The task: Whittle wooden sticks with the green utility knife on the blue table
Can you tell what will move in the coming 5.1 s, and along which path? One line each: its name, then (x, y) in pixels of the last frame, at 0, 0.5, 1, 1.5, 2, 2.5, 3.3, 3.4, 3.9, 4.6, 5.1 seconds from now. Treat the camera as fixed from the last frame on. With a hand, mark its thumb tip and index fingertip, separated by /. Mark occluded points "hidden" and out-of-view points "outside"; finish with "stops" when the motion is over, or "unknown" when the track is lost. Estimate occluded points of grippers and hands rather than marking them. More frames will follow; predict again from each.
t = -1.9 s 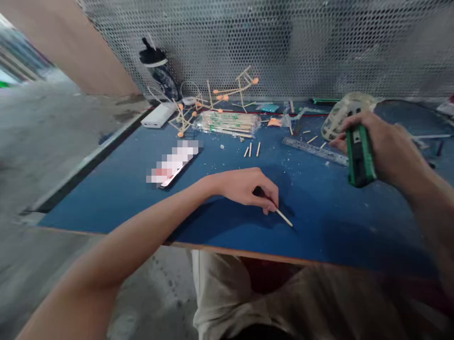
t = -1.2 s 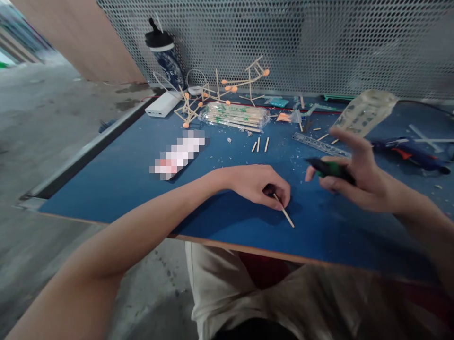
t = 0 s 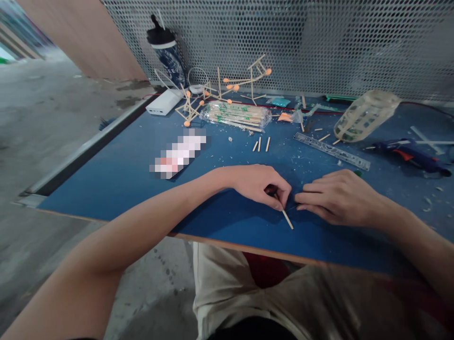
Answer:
green utility knife: (357, 174) (358, 173) (356, 182) (357, 183) (357, 179) (358, 174) (317, 204) (312, 207) (319, 196) stops
thin wooden stick: (285, 215) (285, 215) (286, 215) (286, 216) (286, 216) (286, 217) (286, 215) (289, 211) (291, 190) stops
left hand: (281, 212)/(284, 213) (283, 211)/(283, 213) (283, 211)/(283, 213) (281, 211)/(282, 213) (283, 211)/(282, 212) (283, 212)/(282, 213) (284, 210)/(284, 211) (286, 207)/(287, 208) (276, 176)/(272, 171) (203, 146)/(189, 127) (203, 146)/(188, 128)
right hand: (302, 207)/(303, 205) (302, 207)/(302, 205) (300, 207)/(298, 211) (299, 208)/(296, 210) (306, 203)/(304, 201) (300, 206)/(303, 206) (295, 216)/(299, 208) (295, 222)/(302, 207) (307, 198)/(316, 203) stops

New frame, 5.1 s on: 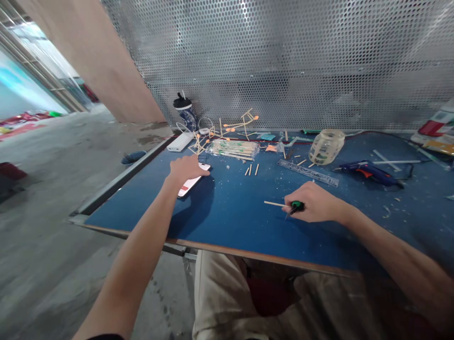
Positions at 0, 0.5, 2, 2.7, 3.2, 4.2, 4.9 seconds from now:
left hand: (208, 173)/(198, 160) (208, 173)/(196, 158) (208, 173)/(197, 158) (205, 177)/(203, 160) (197, 164)/(195, 163) (204, 170)/(199, 166) (205, 176)/(197, 159)

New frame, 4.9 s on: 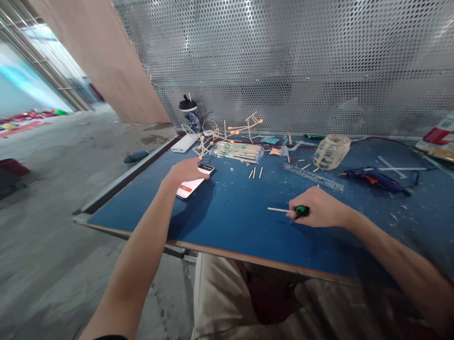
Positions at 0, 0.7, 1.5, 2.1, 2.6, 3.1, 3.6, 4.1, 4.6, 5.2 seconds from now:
green utility knife: (301, 212) (301, 212) (301, 211) (302, 210) (295, 209) (296, 213) (285, 216) (312, 198) (314, 199) (317, 203)
thin wooden stick: (279, 210) (280, 210) (280, 210) (280, 210) (277, 207) (281, 211) (266, 228) stops
left hand: (209, 177)/(202, 160) (208, 177)/(201, 160) (202, 168)/(198, 164) (202, 168)/(198, 166) (224, 161)/(221, 157) (270, 212)/(270, 214) (264, 221)/(268, 227) stops
right hand: (292, 215)/(302, 219) (292, 216)/(302, 220) (291, 216)/(302, 219) (292, 216)/(301, 220) (288, 213)/(292, 217) (286, 215)/(296, 218) (281, 225)/(273, 225) (279, 228)/(281, 227) (277, 229)/(283, 227) (280, 228)/(286, 231)

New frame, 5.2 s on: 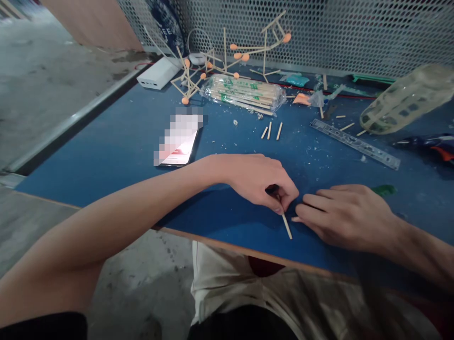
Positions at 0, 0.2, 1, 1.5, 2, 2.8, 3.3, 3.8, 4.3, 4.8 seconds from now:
right hand: (302, 215)/(310, 219) (302, 214)/(307, 220) (303, 213)/(298, 215) (305, 213)/(299, 218) (300, 215)/(304, 212) (297, 216)/(303, 219) stops

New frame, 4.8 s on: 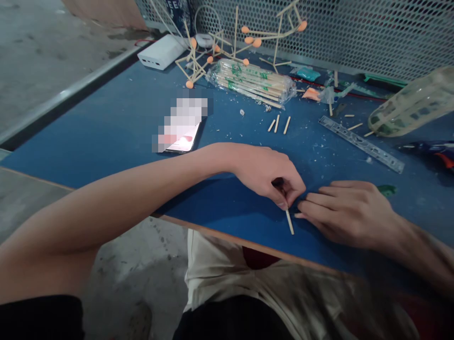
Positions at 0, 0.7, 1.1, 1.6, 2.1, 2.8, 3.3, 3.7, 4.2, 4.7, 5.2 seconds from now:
right hand: (302, 213)/(306, 214) (301, 211)/(305, 210) (304, 212)/(305, 213) (306, 207)/(306, 213) (306, 208)/(305, 213) (300, 211)/(306, 211) (300, 211)/(307, 213) (302, 211)/(306, 212) (300, 212)/(308, 212) (302, 211)/(308, 214) (305, 207)/(306, 205)

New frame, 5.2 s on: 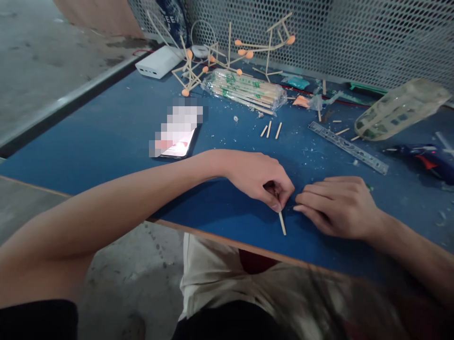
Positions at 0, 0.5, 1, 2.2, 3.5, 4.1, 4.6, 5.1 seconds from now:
green utility knife: (370, 189) (369, 193) (371, 195) (372, 192) hidden (355, 190) stops
thin wooden stick: (281, 218) (281, 218) (281, 219) (281, 220) (286, 228) (287, 232) stops
left hand: (277, 211)/(280, 215) (279, 210)/(280, 212) (278, 209)/(280, 212) (279, 210)/(279, 214) (282, 224)/(280, 227) (282, 222)/(275, 228) stops
right hand: (296, 208)/(298, 206) (293, 216)/(299, 214) (294, 213)/(299, 214) (297, 209)/(302, 217) unknown

